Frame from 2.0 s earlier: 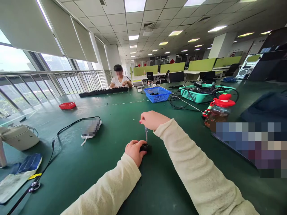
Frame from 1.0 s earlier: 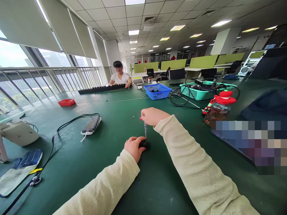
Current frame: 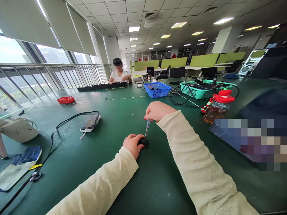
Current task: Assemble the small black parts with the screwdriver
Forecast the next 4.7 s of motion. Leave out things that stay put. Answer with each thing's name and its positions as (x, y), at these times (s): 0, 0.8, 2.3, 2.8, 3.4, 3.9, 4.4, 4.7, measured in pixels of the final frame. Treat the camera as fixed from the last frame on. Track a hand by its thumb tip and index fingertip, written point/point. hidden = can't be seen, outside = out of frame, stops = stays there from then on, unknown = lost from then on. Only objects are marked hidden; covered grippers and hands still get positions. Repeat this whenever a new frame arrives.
clear-handled screwdriver: (148, 125) (145, 125) (154, 128) (150, 125) (151, 126) (149, 125) (149, 126) (153, 126)
right hand: (146, 118)/(149, 121) (140, 117)/(142, 120) (156, 120)/(158, 121) (154, 117)/(153, 118) (154, 118)/(153, 119) (149, 117)/(150, 118) (148, 116)/(148, 117) (157, 118)/(156, 112)

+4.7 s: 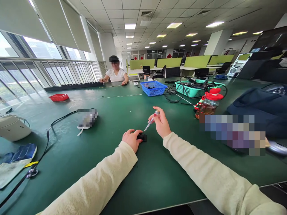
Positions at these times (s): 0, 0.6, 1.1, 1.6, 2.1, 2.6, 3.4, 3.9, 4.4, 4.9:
clear-handled screwdriver: (151, 122) (151, 123) (151, 125) (152, 125) (152, 125) (152, 126) (149, 133) (151, 128) (152, 130) (149, 127)
right hand: (154, 114)/(153, 109) (155, 115)/(156, 109) (152, 118)/(155, 117) (154, 120)/(157, 118) (155, 120)/(159, 118) (154, 120)/(158, 119) (150, 123)/(154, 122) (154, 118)/(156, 117) (153, 119)/(153, 116) (148, 125)/(148, 119)

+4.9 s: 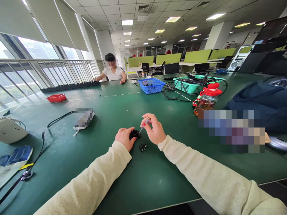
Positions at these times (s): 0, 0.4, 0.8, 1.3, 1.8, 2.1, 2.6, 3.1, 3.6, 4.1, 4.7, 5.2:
clear-handled screwdriver: (144, 125) (143, 125) (145, 124) (146, 122) (140, 125) (139, 131) (141, 127) (143, 124) (150, 119) (149, 119) stops
black rectangular plastic housing: (134, 134) (135, 133) (135, 134) (134, 135) (135, 135) (133, 136) (135, 135) (134, 131) (128, 135) (123, 136) (113, 146) (66, 145)
left hand: (135, 137)/(134, 128) (133, 138)/(134, 128) (133, 138)/(135, 128) (133, 138)/(133, 127) (132, 138)/(134, 127) (132, 139)/(134, 128) (132, 138)/(134, 128) (131, 132)/(134, 125) (132, 137)/(131, 130) (145, 145)/(145, 138) (117, 147)/(118, 143) (71, 141)/(71, 140)
right hand: (143, 123)/(143, 117) (140, 125)/(139, 117) (146, 121)/(144, 114) (148, 119)/(145, 112) (142, 125)/(137, 120) (141, 130)/(133, 126) (142, 128)/(137, 123) (145, 123)/(143, 117) (151, 117)/(152, 112) (151, 117)/(151, 112) (149, 118)/(148, 113) (149, 118)/(148, 113)

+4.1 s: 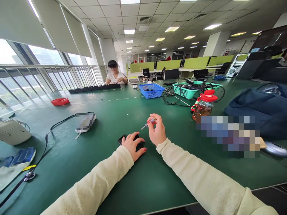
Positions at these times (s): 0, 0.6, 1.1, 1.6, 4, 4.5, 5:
clear-handled screwdriver: (148, 124) (147, 125) (147, 125) (147, 126) (146, 128) stops
black rectangular plastic housing: (123, 140) (113, 149) (68, 147) hidden hidden (60, 144) (62, 147)
round black plastic part: (136, 137) hidden hidden hidden (66, 150) (66, 150) hidden
left hand: (144, 149)/(144, 142) (117, 150)/(117, 147) (72, 143)/(73, 143) unknown
right hand: (150, 121)/(150, 116) (148, 122)/(147, 117) (148, 122)/(147, 117) (147, 123)/(146, 118) (146, 125)/(145, 119) stops

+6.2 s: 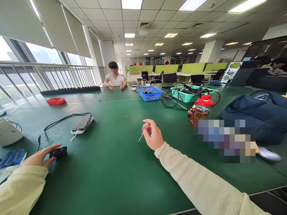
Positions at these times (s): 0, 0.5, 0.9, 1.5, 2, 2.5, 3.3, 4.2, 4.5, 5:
clear-handled screwdriver: (144, 132) (144, 133) (143, 132) (145, 131) (147, 133) (149, 130) (149, 132) (148, 130) stops
black rectangular plastic housing: (58, 153) (83, 153) (112, 153) (138, 146) (138, 144) stops
right hand: (144, 129)/(143, 122) (144, 128)/(143, 123) (142, 130)/(142, 123) (142, 130)/(142, 126) (148, 121)/(147, 132) (149, 118)/(150, 129) (149, 121)/(150, 133) (148, 117)/(150, 128) (148, 116)/(150, 128) (146, 121)/(150, 131)

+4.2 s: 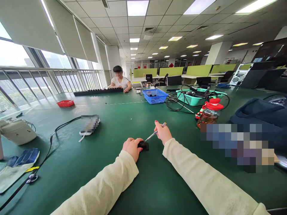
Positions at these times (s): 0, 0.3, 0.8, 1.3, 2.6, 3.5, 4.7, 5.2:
right hand: (155, 120)/(157, 131) (155, 119)/(157, 131) (153, 124)/(156, 134) (156, 123)/(155, 128) (156, 123)/(156, 116) (154, 123)/(157, 118) (154, 126)/(157, 123) (157, 125)/(159, 122)

